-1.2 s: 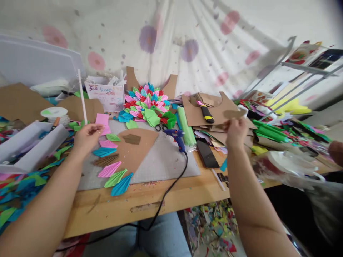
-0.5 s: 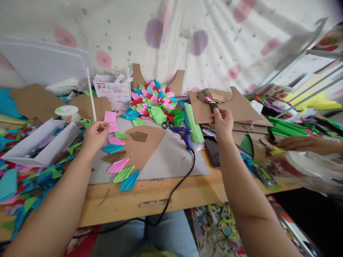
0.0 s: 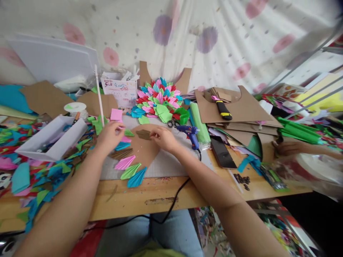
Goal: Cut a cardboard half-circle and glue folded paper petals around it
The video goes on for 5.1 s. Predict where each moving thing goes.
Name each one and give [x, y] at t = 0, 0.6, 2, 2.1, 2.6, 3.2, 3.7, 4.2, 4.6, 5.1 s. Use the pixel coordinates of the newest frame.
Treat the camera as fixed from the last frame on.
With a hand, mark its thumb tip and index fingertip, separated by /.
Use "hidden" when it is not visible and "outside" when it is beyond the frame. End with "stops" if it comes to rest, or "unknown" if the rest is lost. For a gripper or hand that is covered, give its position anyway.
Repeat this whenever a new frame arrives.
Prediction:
left hand: [124, 130]/[126, 129] [142, 141]/[142, 142] [142, 139]/[143, 139] [142, 139]/[143, 139] [143, 139]/[143, 139] [142, 138]/[144, 139] [143, 137]/[146, 134] [142, 137]/[147, 133] [144, 136]/[146, 135] [145, 136]/[146, 137]

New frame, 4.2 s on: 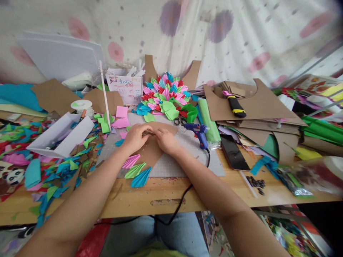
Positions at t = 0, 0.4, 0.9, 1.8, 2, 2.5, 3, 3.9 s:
left hand: [147, 135]/[152, 131] [149, 134]/[151, 133] [150, 134]/[151, 135] [144, 133]/[143, 135] [139, 131]/[137, 134] [152, 137]/[151, 132] [150, 135]/[149, 137] [136, 130]/[136, 132]
right hand: [154, 136]/[151, 133] [154, 134]/[153, 134] [153, 136]/[151, 134] [154, 135]/[153, 137] [155, 136]/[154, 137] [154, 136]/[153, 136] [152, 137]/[153, 137] [157, 135]/[158, 138]

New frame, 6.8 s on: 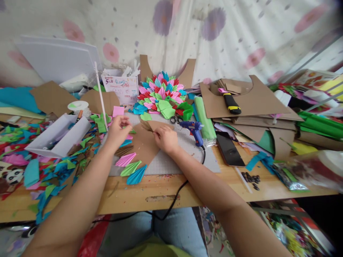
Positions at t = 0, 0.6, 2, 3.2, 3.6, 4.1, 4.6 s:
brown paper petal: [146, 126] [158, 126] [132, 134] [134, 132] [128, 130] [125, 128] [125, 129]
blue hot glue gun: [193, 128] [193, 128] [193, 128] [193, 128] [193, 128] [193, 128] [183, 115]
left hand: [130, 126]/[128, 120] [122, 132]/[122, 129] [126, 129]/[129, 128] [137, 134]/[139, 132] [133, 129]/[133, 130] [128, 127]/[128, 128] [129, 128]/[129, 129]
right hand: [155, 133]/[154, 134] [165, 131]/[163, 131] [142, 137]/[141, 137] [139, 135]/[142, 134] [159, 119]/[159, 121] [187, 131]/[193, 133] [177, 122]/[179, 124]

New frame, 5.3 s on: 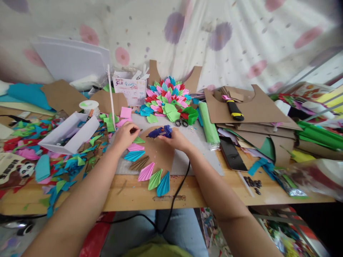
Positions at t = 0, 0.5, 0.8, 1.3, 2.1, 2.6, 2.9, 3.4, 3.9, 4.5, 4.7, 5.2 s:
brown paper petal: [135, 130] [135, 130] [135, 130] [135, 130] [135, 130] [142, 133] stops
blue hot glue gun: [161, 132] [161, 132] [162, 132] [161, 132] [198, 131] stops
left hand: [138, 130]/[139, 131] [139, 131]/[139, 132] [139, 131]/[139, 131] [139, 130]/[139, 131] [140, 130]/[140, 131] [145, 133]/[146, 133] [144, 134]/[146, 133] [134, 127]/[134, 121] [137, 132]/[135, 126] [139, 135]/[139, 132] [139, 136]/[139, 132] [141, 134]/[142, 133]
right hand: [158, 137]/[163, 138] [158, 138]/[164, 138] [157, 138]/[163, 138] [158, 138]/[162, 136] [192, 134]/[195, 136] [164, 133]/[162, 133] [148, 135]/[149, 134] [153, 134]/[152, 134] [152, 136]/[151, 136] stops

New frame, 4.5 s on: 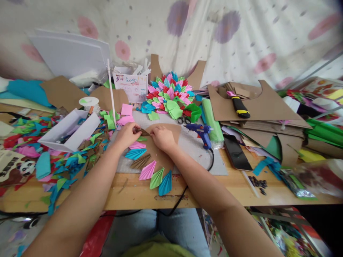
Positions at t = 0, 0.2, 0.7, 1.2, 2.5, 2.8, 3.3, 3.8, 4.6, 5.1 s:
left hand: [140, 133]/[140, 129] [140, 134]/[140, 130] [142, 132]/[143, 131] [141, 131]/[143, 130] [138, 131]/[137, 127] [140, 130]/[139, 127] [143, 130]/[145, 129] [133, 125]/[137, 121] [142, 134]/[151, 134] [139, 134]/[150, 134]
right hand: [152, 134]/[151, 134] [152, 134]/[151, 134] [152, 134]/[151, 134] [151, 134]/[151, 134] [150, 135]/[151, 134] [151, 133]/[152, 133] [151, 134]/[151, 133] [157, 128]/[155, 128] [166, 123]/[164, 122] [165, 123]/[164, 122]

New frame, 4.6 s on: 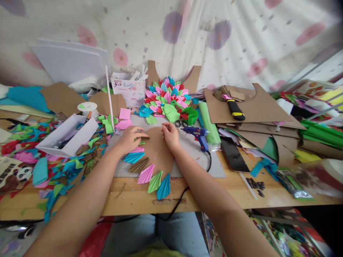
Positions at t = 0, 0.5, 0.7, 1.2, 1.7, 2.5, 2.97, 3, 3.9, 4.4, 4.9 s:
brown paper petal: [143, 136] [142, 136] [142, 135] [142, 135] [142, 136] [141, 136] [141, 136] [141, 136] [133, 145] stops
left hand: [140, 138]/[149, 138] [137, 138]/[148, 138] [137, 139]/[148, 137] [137, 139]/[148, 137] [137, 139]/[148, 135] [128, 132]/[138, 126] [128, 133]/[138, 127] [128, 133]/[138, 127] [127, 131]/[135, 127] stops
right hand: [163, 126]/[162, 125] [163, 126]/[162, 125] [163, 126]/[162, 126] [163, 126]/[162, 126] [163, 126]/[162, 126] [167, 129]/[164, 125] [160, 143]/[166, 133] [160, 144]/[167, 133] [157, 153]/[155, 133] [150, 134]/[149, 125] [154, 129]/[153, 125]

